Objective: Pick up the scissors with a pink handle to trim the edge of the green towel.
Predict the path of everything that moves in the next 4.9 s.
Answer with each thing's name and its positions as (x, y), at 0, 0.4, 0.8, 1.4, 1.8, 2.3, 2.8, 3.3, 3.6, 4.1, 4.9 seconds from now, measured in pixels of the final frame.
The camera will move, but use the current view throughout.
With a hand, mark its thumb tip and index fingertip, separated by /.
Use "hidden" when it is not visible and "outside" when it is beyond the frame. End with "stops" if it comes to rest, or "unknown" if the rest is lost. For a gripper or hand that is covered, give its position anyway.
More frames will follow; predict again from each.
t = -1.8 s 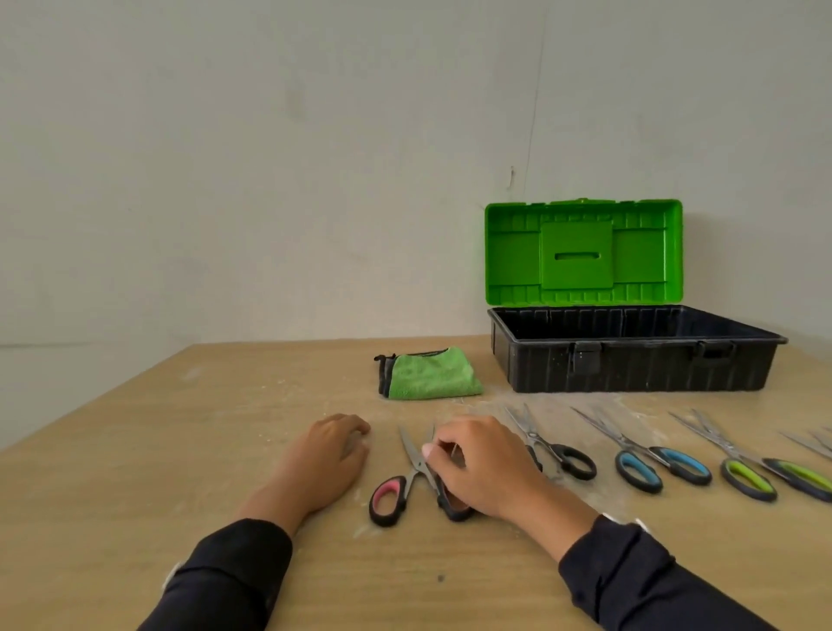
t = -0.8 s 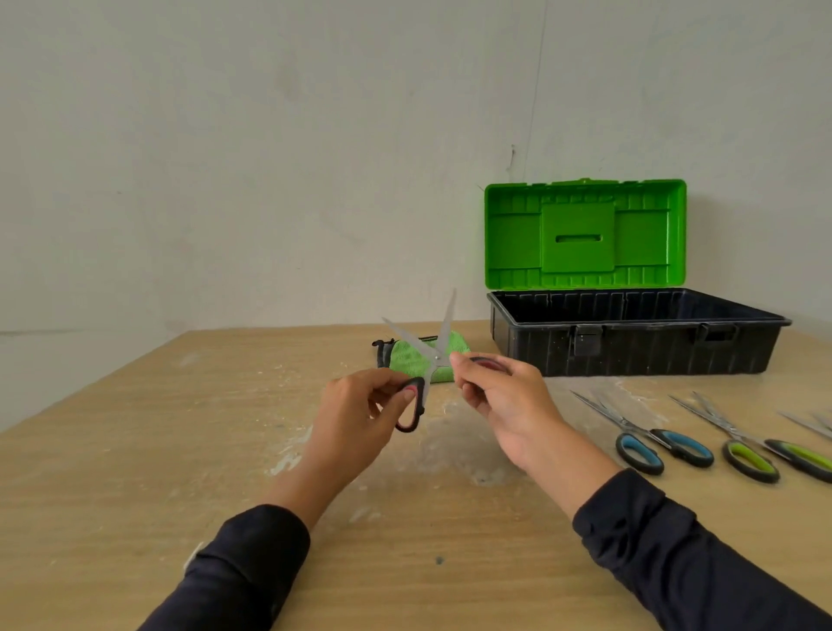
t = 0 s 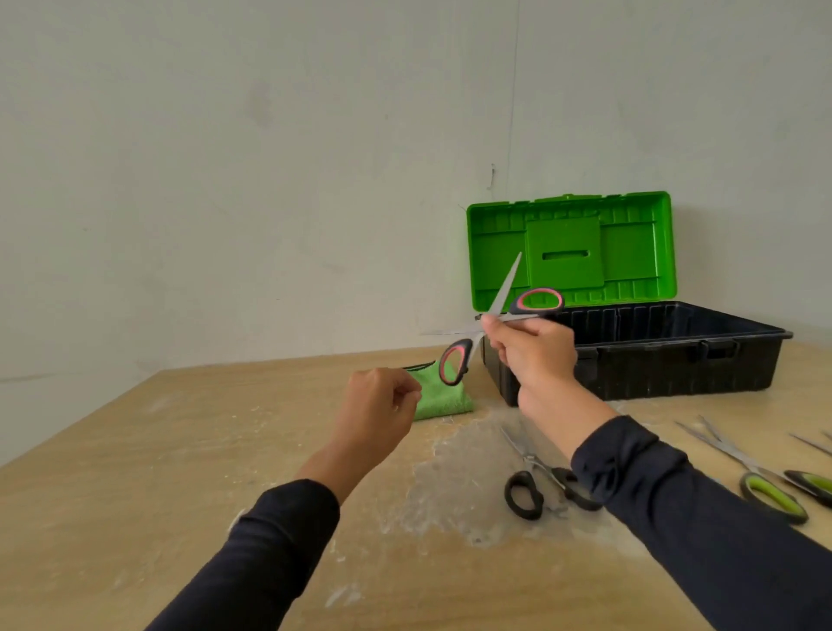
pink-handled scissors: (490, 320) (497, 326) (501, 329) (486, 328) (479, 318) (485, 307) (472, 309) (471, 300) (469, 301) (470, 303) (482, 292)
green towel with black trim: (433, 394) (430, 383) (438, 385) (454, 361) (464, 361) (459, 354) (456, 350) (447, 344) stops
left hand: (414, 387)/(422, 384) (431, 376)/(433, 367) (437, 381)/(431, 379) (437, 354)/(438, 354) (466, 338)/(470, 332) (462, 329)/(466, 331) (451, 324)/(457, 322) (448, 317)/(455, 310) (451, 316)/(454, 314) (463, 309)/(458, 322) (456, 309)/(458, 311)
right hand: (478, 316)/(487, 329) (490, 318)/(501, 325) (494, 320)/(502, 327) (473, 333)/(485, 340) (468, 322)/(481, 323) (476, 308)/(484, 307) (469, 325)/(474, 321) (474, 302)/(472, 294) (468, 297)/(473, 297) (467, 303)/(471, 301) (481, 289)/(487, 287)

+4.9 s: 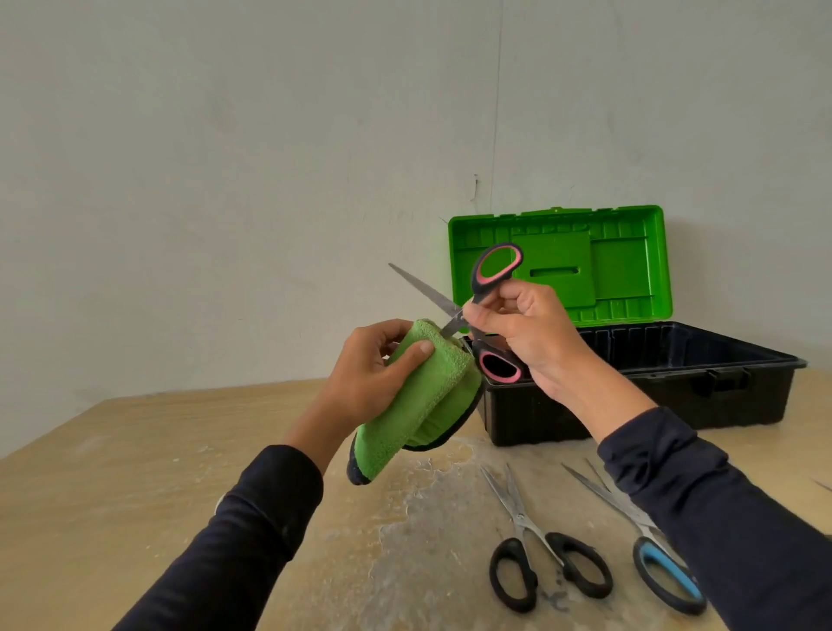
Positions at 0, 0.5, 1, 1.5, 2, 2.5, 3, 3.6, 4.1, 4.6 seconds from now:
pink-handled scissors: (462, 317) (505, 291) (469, 366) (460, 351) (474, 341) (462, 345) (466, 343) (495, 339) (471, 331) (465, 317)
green towel with black trim: (416, 397) (389, 405) (389, 378) (413, 413) (405, 396) (401, 404) (409, 402) (414, 399) (405, 393) (401, 392)
left hand: (431, 338)/(435, 340) (403, 356)/(402, 352) (388, 326)/(392, 318) (453, 366)/(453, 350) (443, 358)/(435, 340) (437, 358)/(438, 342) (445, 348)/(445, 338) (446, 345)/(447, 328) (420, 332)/(427, 324) (420, 331)/(421, 329)
right hand: (461, 314)/(467, 312) (506, 286)/(510, 286) (468, 355)/(482, 362) (457, 354)/(464, 350) (467, 335)/(474, 328) (458, 341)/(457, 328) (462, 340)/(470, 332) (488, 328)/(502, 331) (513, 266)/(479, 314) (467, 324)/(467, 313)

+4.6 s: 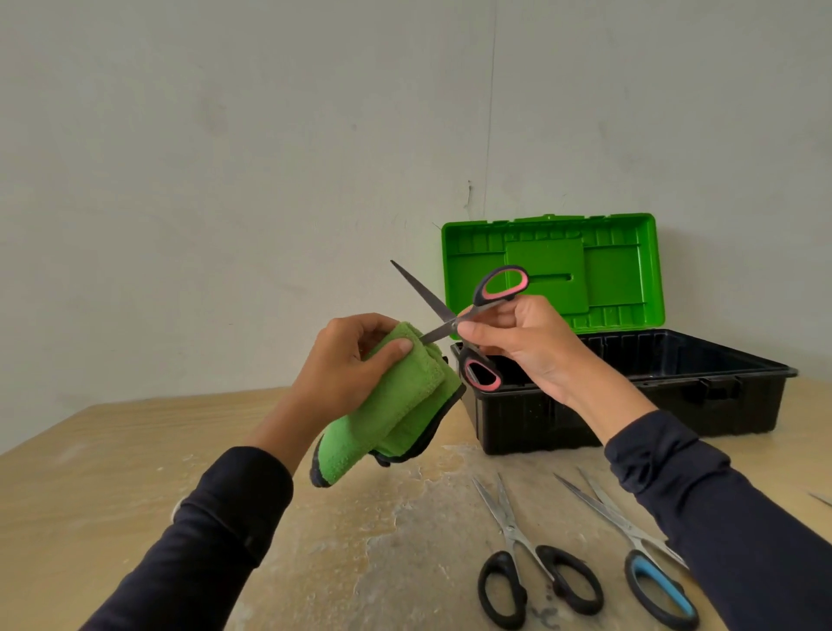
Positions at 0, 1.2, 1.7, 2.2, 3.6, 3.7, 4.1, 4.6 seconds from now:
pink-handled scissors: (455, 324) (444, 334) (441, 330) (489, 295) (445, 354) (453, 351) (443, 352) (457, 361)
green towel with black trim: (390, 401) (402, 408) (398, 407) (356, 394) (404, 407) (393, 408) (394, 410) (360, 429)
left hand: (409, 338)/(411, 336) (432, 341)/(432, 344) (427, 336)/(427, 339) (376, 328)/(375, 327) (435, 354)/(435, 345) (427, 352)/(425, 341) (432, 358)/(428, 342) (394, 380)/(394, 368)
right hand: (458, 332)/(457, 320) (443, 339)/(450, 332) (440, 336)/(447, 329) (486, 293)/(489, 292) (439, 357)/(447, 351) (449, 349)/(457, 344) (439, 353)/(444, 348) (452, 359)/(459, 354)

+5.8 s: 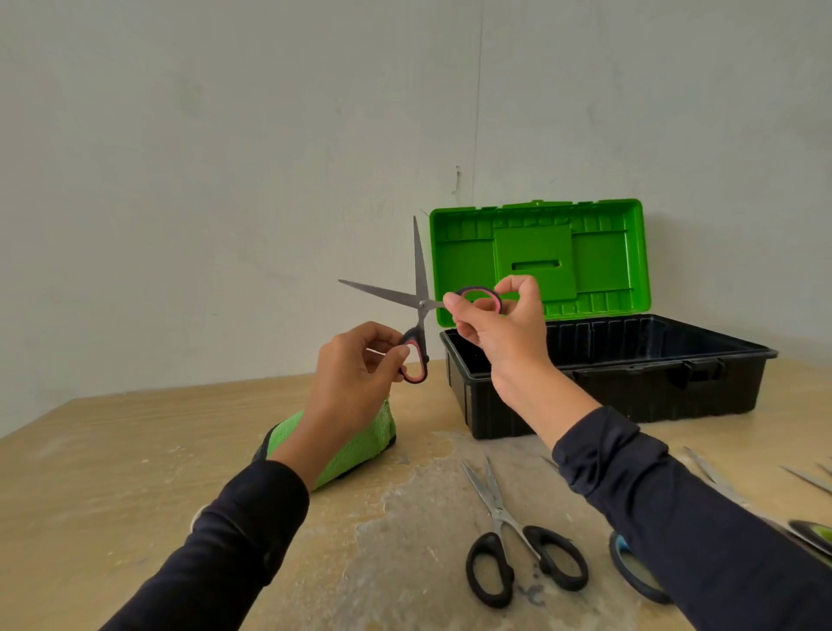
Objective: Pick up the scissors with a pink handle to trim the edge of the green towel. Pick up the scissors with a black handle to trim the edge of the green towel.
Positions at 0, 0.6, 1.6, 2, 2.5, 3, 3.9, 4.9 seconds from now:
pink-handled scissors: (424, 304) (389, 279) (406, 293) (506, 309) (515, 369) (514, 376) hidden hidden
black-handled scissors: (499, 514) (499, 514) (499, 514) (499, 514) (499, 514) (499, 514) (499, 514) (457, 421)
left hand: (405, 346)/(407, 344) (386, 325)/(390, 324) (400, 337)/(410, 332) (438, 418)/(446, 412) (443, 438)/(447, 427) (444, 438)/(447, 429) (439, 499)/(443, 474) (438, 466)/(446, 456)
right hand: (448, 296)/(490, 291) (429, 318)/(436, 300) (420, 327)/(435, 330) (525, 323)/(532, 322) (542, 364)/(535, 357) (537, 372)/(530, 372) (506, 476)/(504, 486) (466, 424)/(475, 416)

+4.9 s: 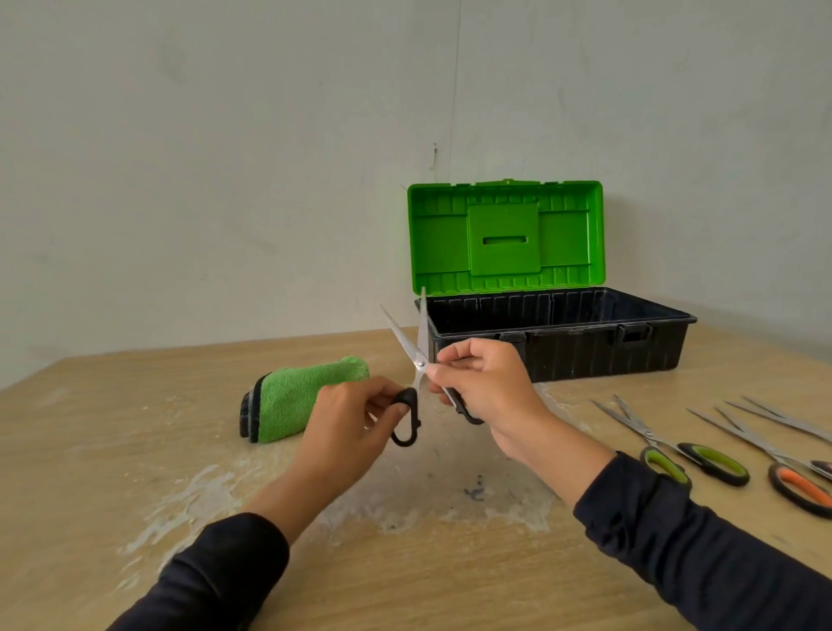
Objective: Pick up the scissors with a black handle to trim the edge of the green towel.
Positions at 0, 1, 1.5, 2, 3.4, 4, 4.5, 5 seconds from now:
green towel with black trim: (299, 398) (319, 388) (333, 377) (348, 365) (365, 389) (354, 397) (363, 398) (332, 386)
black-handled scissors: (421, 366) (419, 329) (426, 345) (433, 340) (416, 335) (437, 327) (411, 344) (454, 298)
left hand: (405, 401)/(411, 394) (340, 360)/(337, 335) (337, 339)/(341, 333) (352, 326)/(359, 321) (399, 342)/(401, 341) (393, 345)/(387, 337) (411, 348)/(402, 353) (368, 336)/(368, 329)
right hand: (429, 368)/(437, 362) (412, 332)/(421, 338) (420, 345)/(428, 348) (430, 343)/(436, 334) (414, 340)/(417, 329) (433, 334)/(437, 326) (408, 349)/(410, 341) (451, 303)/(455, 301)

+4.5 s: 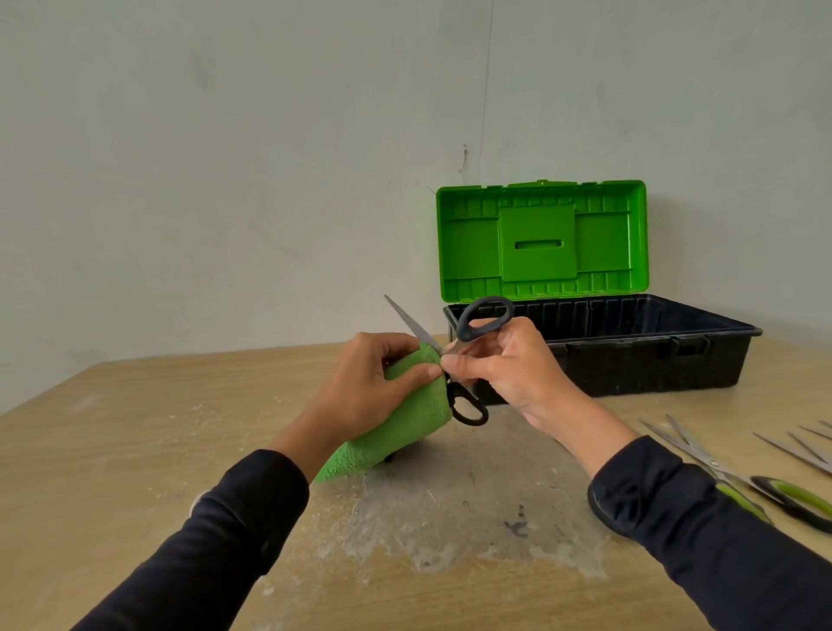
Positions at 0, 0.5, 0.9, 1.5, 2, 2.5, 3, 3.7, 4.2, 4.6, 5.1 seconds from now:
green towel with black trim: (394, 418) (361, 403) (356, 371) (409, 417) (405, 412) (410, 410) (404, 413) (372, 401) (366, 408) (368, 401) (380, 413)
black-handled scissors: (445, 358) (492, 309) (482, 365) (469, 365) (460, 366) (459, 359) (460, 362) (490, 353) (462, 334) (479, 327) (445, 345)
left hand: (446, 363)/(435, 367) (399, 348)/(398, 341) (358, 307)/(367, 305) (445, 365)/(465, 359) (444, 368)/(451, 363) (451, 359)/(455, 356) (449, 365)/(453, 360) (401, 344)/(406, 338) (388, 333)/(398, 354) (389, 331)/(395, 332) (429, 348)/(438, 351)
right hand: (441, 363)/(444, 355) (488, 314)/(493, 312) (475, 357)/(488, 367) (462, 366)/(471, 363) (457, 368)/(464, 366) (458, 361)/(462, 364) (458, 363)/(464, 368) (498, 342)/(486, 339) (495, 302)/(479, 316) (480, 335)/(477, 325) (449, 347)/(451, 338)

